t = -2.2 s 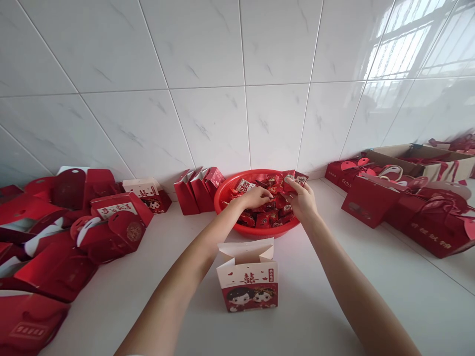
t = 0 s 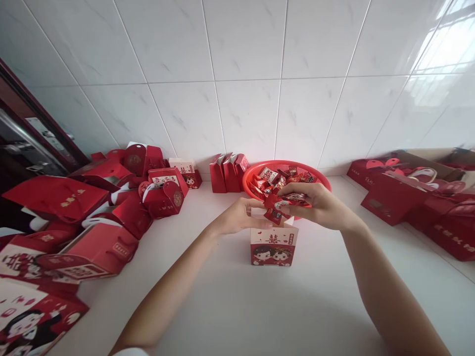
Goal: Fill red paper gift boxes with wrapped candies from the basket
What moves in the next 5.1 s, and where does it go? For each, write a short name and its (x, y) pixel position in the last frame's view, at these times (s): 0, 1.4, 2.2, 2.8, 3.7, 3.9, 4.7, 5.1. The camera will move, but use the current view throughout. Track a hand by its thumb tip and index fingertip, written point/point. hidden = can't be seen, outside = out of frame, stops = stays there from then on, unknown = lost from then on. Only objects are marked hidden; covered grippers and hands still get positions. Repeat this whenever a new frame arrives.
gift box with cartoon couple: (272, 242) (272, 242) (272, 242) (272, 242) (274, 223) (274, 219) (275, 225) (274, 226)
left hand: (277, 226)/(282, 211) (276, 228)/(280, 214) (275, 230)/(279, 215) (272, 223)/(275, 208) (259, 204)/(253, 172) (259, 199)/(260, 181) (262, 200)/(261, 184) (262, 200)/(262, 193)
right hand: (281, 208)/(274, 201) (275, 212)/(263, 203) (274, 212)/(268, 207) (282, 201)/(276, 200) (279, 201)/(278, 198) (279, 198)/(282, 198) (284, 192)/(277, 189) (288, 187)/(278, 191)

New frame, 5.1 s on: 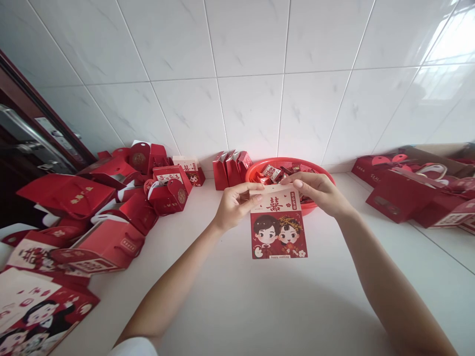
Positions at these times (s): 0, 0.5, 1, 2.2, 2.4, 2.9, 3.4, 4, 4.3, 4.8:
gift box with cartoon couple: (278, 222) (277, 222) (274, 219) (333, 203) (391, 194) (450, 228) (435, 219) stops
left hand: (266, 197)/(265, 190) (268, 204)/(267, 190) (263, 191)/(259, 202) (262, 191)/(265, 185) (263, 192)/(265, 193) (268, 199)/(270, 201) (270, 203)/(271, 206) (250, 189)/(253, 187) (223, 171)/(225, 167) (216, 159)/(217, 160)
right hand: (291, 184)/(281, 188) (284, 192)/(283, 194) (283, 190)/(280, 193) (355, 179)/(356, 187) (426, 180)/(435, 191) outside (454, 211)/(474, 221) (300, 238)/(292, 237) (281, 263)/(270, 268) (285, 253)/(275, 257)

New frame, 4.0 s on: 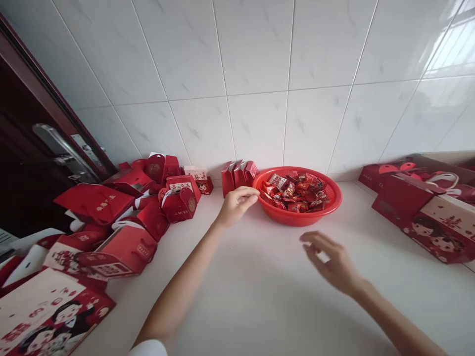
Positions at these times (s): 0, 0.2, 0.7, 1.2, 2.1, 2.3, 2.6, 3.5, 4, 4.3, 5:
red gift box with oval window: (228, 179) (228, 179) (228, 180) (242, 192) (293, 238) (289, 233) (288, 243) stops
handful of red wrapped candies: hidden hidden hidden hidden hidden hidden hidden (317, 191) (339, 214) (341, 218) (341, 218)
left hand: (259, 197)/(261, 196) (232, 180)/(234, 176) (225, 168)/(226, 170) unknown
right hand: (308, 246)/(301, 245) (290, 272)/(279, 276) (294, 261)/(284, 265) (295, 254)/(287, 251) (309, 262)/(305, 220) (302, 260)/(304, 221) (301, 259)/(300, 228) (318, 231)/(312, 220) (346, 214)/(338, 210) (346, 213)/(336, 217) (348, 213)/(338, 217)

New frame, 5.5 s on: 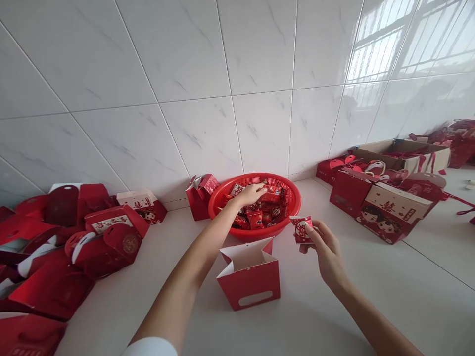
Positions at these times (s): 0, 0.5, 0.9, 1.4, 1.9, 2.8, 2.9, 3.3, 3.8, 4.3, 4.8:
left hand: (266, 190)/(266, 196) (254, 196)/(263, 200) (267, 213)/(267, 210) (266, 211)/(266, 209) (291, 202)/(285, 206) (258, 198)/(264, 196) (258, 200)/(265, 195) (266, 203)/(271, 200) (267, 194)/(271, 182) (290, 214)/(294, 210) (279, 207)/(296, 208)
right hand: (306, 223)/(300, 228) (305, 224)/(300, 229) (305, 224)/(300, 229) (304, 224)/(299, 230) (311, 220)/(302, 219) (315, 221)/(306, 218) (314, 222)/(306, 219) (310, 225)/(302, 221) (307, 223)/(299, 223) (305, 223)/(298, 223) (299, 232)/(299, 227)

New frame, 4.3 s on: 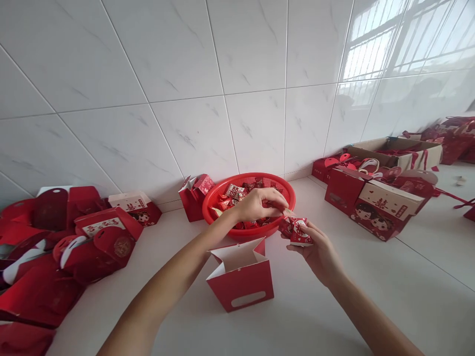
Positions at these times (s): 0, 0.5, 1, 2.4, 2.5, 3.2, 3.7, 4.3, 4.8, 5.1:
left hand: (283, 213)/(287, 210) (272, 207)/(289, 207) (257, 212)/(267, 206) (265, 209)/(267, 209) (269, 208)/(273, 206) (265, 205)/(270, 196) (255, 205)/(262, 203) (253, 202)/(258, 197) (251, 196)/(256, 193) (251, 189)/(255, 187)
right hand: (298, 223)/(291, 223) (291, 232)/(292, 227) (293, 235)/(293, 225) (295, 231)/(294, 223) stops

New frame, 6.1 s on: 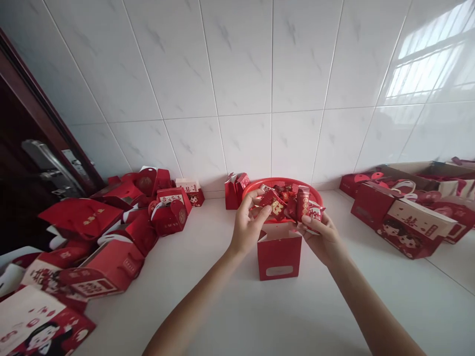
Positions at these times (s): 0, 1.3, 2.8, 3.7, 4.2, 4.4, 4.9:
handful of red wrapped candies: (307, 208) (305, 220) (279, 215) (301, 214) (294, 204) (291, 207) (285, 211)
left hand: (270, 205)/(265, 193) (275, 235)/(275, 221) (277, 237)/(277, 219) (275, 235)/(276, 220) stops
right hand: (302, 215)/(303, 213) (301, 229)/(302, 223) (281, 218)/(284, 222) (293, 223)/(289, 221) (289, 197)/(286, 203) (288, 203)/(283, 205) (279, 213)/(281, 214)

